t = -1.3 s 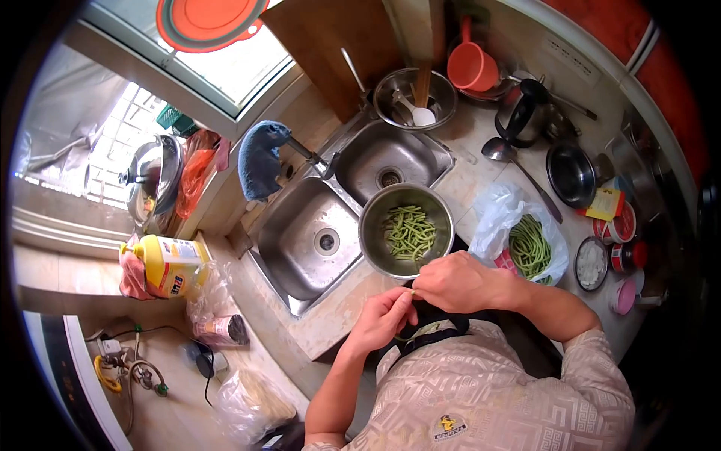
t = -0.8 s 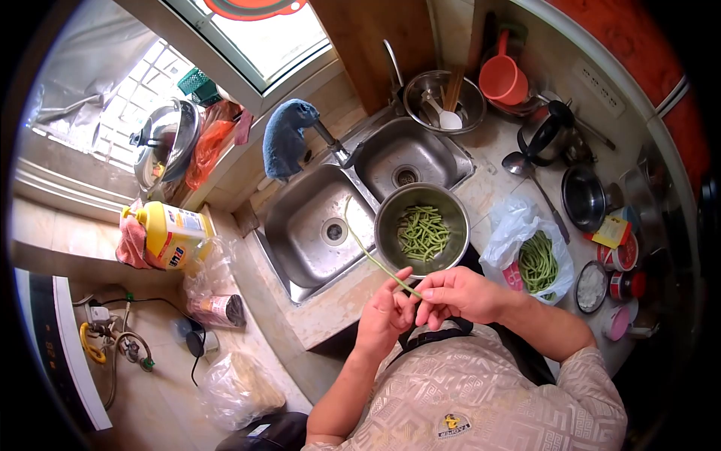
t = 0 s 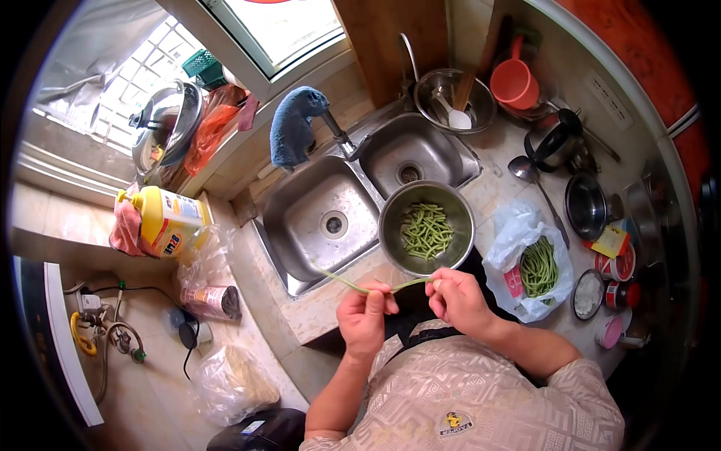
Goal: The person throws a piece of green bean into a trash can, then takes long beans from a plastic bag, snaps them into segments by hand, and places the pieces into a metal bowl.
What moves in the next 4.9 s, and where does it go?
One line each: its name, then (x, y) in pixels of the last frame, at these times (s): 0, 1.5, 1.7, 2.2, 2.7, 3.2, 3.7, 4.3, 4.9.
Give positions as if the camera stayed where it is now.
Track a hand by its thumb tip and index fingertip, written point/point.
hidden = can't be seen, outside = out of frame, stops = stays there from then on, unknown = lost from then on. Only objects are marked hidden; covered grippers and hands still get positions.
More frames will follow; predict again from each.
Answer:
long green bean: (374, 291) (374, 312) (394, 310) (384, 306) (384, 320) (402, 321) (384, 317) (417, 314) (424, 310)
left hand: (376, 292)/(386, 286) (382, 316)/(398, 314) (396, 316)/(412, 320) (377, 307)/(389, 301) (379, 334)/(390, 323) (386, 310)/(402, 316) (372, 324)/(383, 315) (407, 315)/(412, 294) (400, 313)/(399, 307)
right hand: (436, 283)/(428, 295) (434, 278)/(426, 288) (426, 312)/(421, 329) (427, 319)/(428, 330) (435, 306)/(436, 316) (428, 314)/(418, 331) (439, 288)/(435, 302) (424, 316)/(418, 321) (431, 323)/(425, 333)

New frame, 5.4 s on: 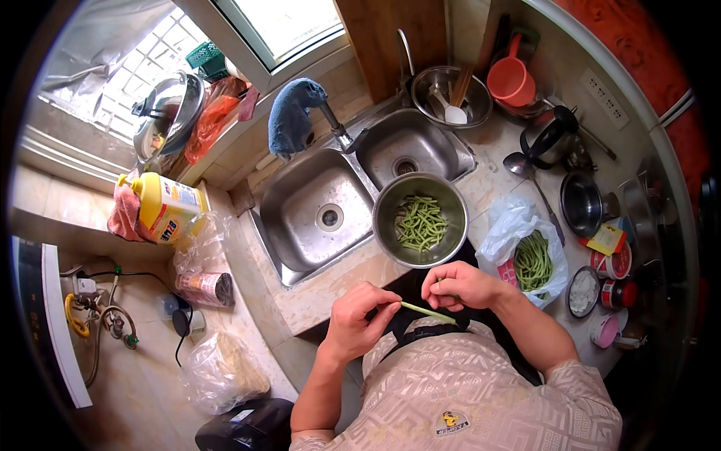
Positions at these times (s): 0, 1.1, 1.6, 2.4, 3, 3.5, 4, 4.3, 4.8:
long green bean: (424, 310) (448, 259) hidden hidden hidden hidden hidden hidden hidden
long green bean: hidden hidden hidden hidden (555, 249) (512, 286) (467, 261) (467, 301) (458, 293)
left hand: (395, 304)/(396, 300) (399, 286)/(397, 282) (415, 298)/(417, 291) (428, 298)/(420, 304) (444, 301)/(444, 306) (502, 287)/(507, 258) (465, 289)/(471, 280) (455, 308)/(458, 300) (440, 306)/(441, 299)
right hand: (433, 293)/(426, 300) (448, 237)/(439, 245) (483, 239)/(473, 235) (538, 274)/(542, 273) (565, 259)/(563, 261) (534, 301)/(528, 298) (517, 262)/(523, 229) (497, 286)/(491, 267) (493, 281)/(491, 277)

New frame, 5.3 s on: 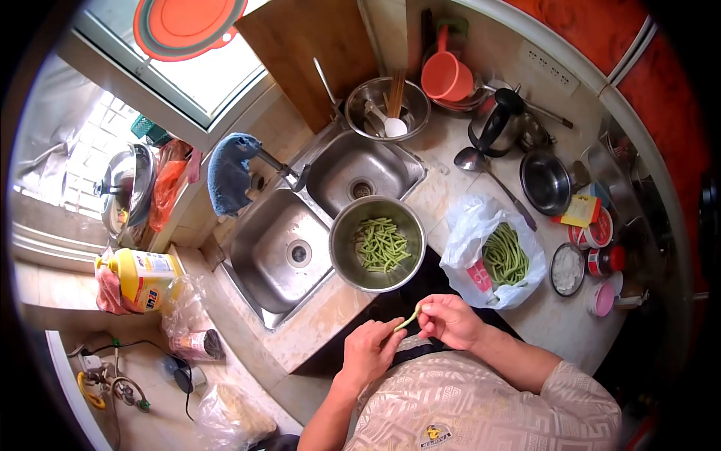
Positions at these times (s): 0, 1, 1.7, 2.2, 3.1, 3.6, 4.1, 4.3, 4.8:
long green bean: (407, 321) (368, 302) (386, 289) (349, 311) (341, 321) (340, 322) (343, 333) (336, 330) (336, 342)
left hand: (402, 332)/(399, 324) (341, 310)/(349, 304) (397, 349)/(396, 333) (342, 304)/(351, 294) (323, 320)/(334, 306) (337, 327)/(353, 310) (324, 330)/(322, 309) (315, 335)/(311, 320) (314, 343)/(312, 332)
right hand: (427, 307)/(419, 310) (431, 308)/(434, 303) (396, 313)/(390, 326) (391, 339)/(394, 348) (370, 330)/(369, 340) (356, 325)/(349, 330) (369, 334)/(370, 335) (371, 322)/(371, 325) (372, 307)/(370, 320)

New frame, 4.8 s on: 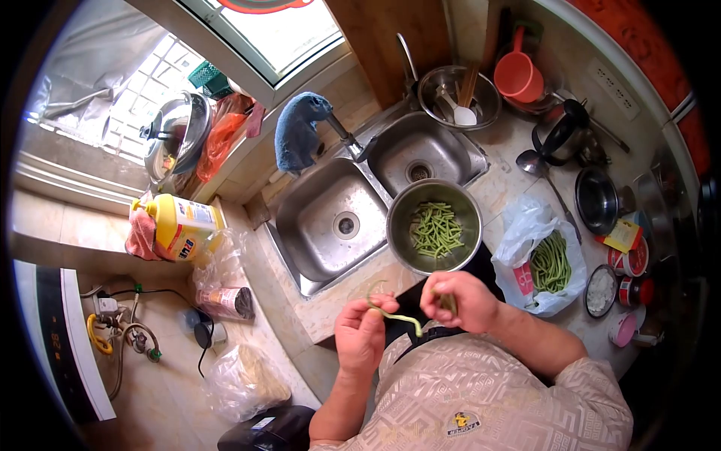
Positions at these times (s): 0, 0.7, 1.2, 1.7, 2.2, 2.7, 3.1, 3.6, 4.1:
long green bean: (397, 317) (411, 308) (418, 306) (417, 301) (468, 307) (431, 331) (422, 328) (427, 332) (463, 266)
left hand: (373, 315)/(374, 303) (402, 321)/(399, 307) (396, 319)/(393, 315) (393, 321)/(389, 316) (378, 320)/(372, 315) (416, 330)/(414, 328) (410, 323)/(408, 319) (413, 330)/(411, 325) (412, 324)/(409, 319)
right hand: (438, 286)/(434, 300) (422, 316)/(419, 320) (435, 301)/(433, 306) (439, 294)/(435, 299) (454, 293)/(453, 303) (428, 327)/(424, 337) (422, 323)/(415, 329) (426, 331)/(422, 338) (456, 248)/(450, 250)

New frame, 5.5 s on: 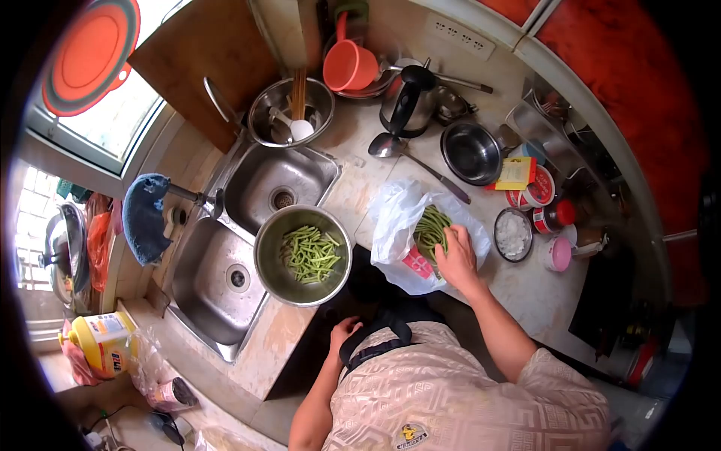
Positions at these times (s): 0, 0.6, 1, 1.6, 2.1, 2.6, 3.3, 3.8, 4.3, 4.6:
bunch of long green beans: (436, 229) (448, 219) (462, 216) (464, 217) (471, 208) (430, 222) (428, 231) stops
thick pale green long bean: hidden hidden hidden hidden (439, 246) (379, 299) (306, 321) (293, 355) (240, 371) (245, 367)
left hand: (362, 325)/(357, 317) (347, 322)/(346, 317) (355, 318)/(355, 310) (370, 302)/(371, 290) (445, 283)/(447, 272) (386, 306)/(398, 297) (272, 314)/(283, 308) (298, 354)/(293, 344) (221, 378)/(226, 367) (224, 364)/(233, 360)
right hand: (439, 245)/(446, 233) (448, 222)/(452, 219) (468, 215)/(466, 217) (474, 229)/(471, 229) (482, 215)/(473, 216) (434, 227)/(430, 227) (394, 316)/(369, 317) (336, 321)/(342, 333) (335, 271)/(321, 281) (321, 283)/(313, 295)

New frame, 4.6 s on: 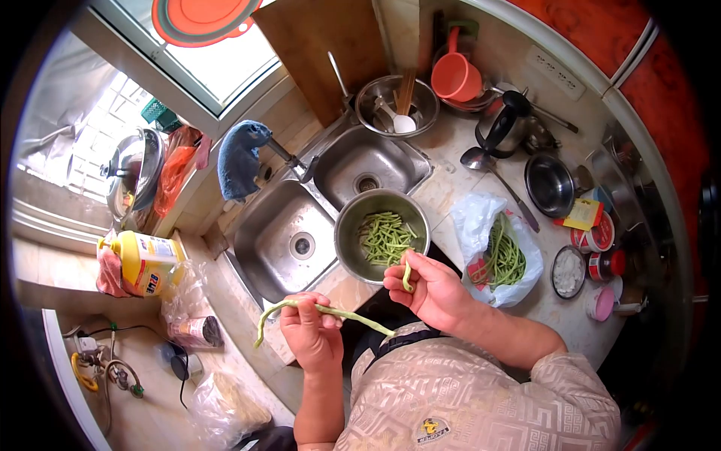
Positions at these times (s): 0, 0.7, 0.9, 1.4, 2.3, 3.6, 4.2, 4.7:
thick pale green long bean: (319, 309) (377, 317) (377, 319) (356, 310) (316, 307) (350, 303) (377, 308) (330, 289)
left hand: (300, 301)/(309, 300) (396, 303)/(391, 297) (396, 300)/(391, 297) (363, 296)/(360, 296) (304, 308)/(306, 299) (320, 301)/(328, 292) (359, 297)/(369, 296) (321, 286)/(323, 279)
right hand: (414, 253)/(404, 261) (404, 261)/(403, 260) (397, 268)/(403, 264) (391, 259)/(392, 254) (397, 271)/(390, 281) (378, 310)/(381, 323) (396, 322)/(398, 324) (377, 304)/(381, 303)

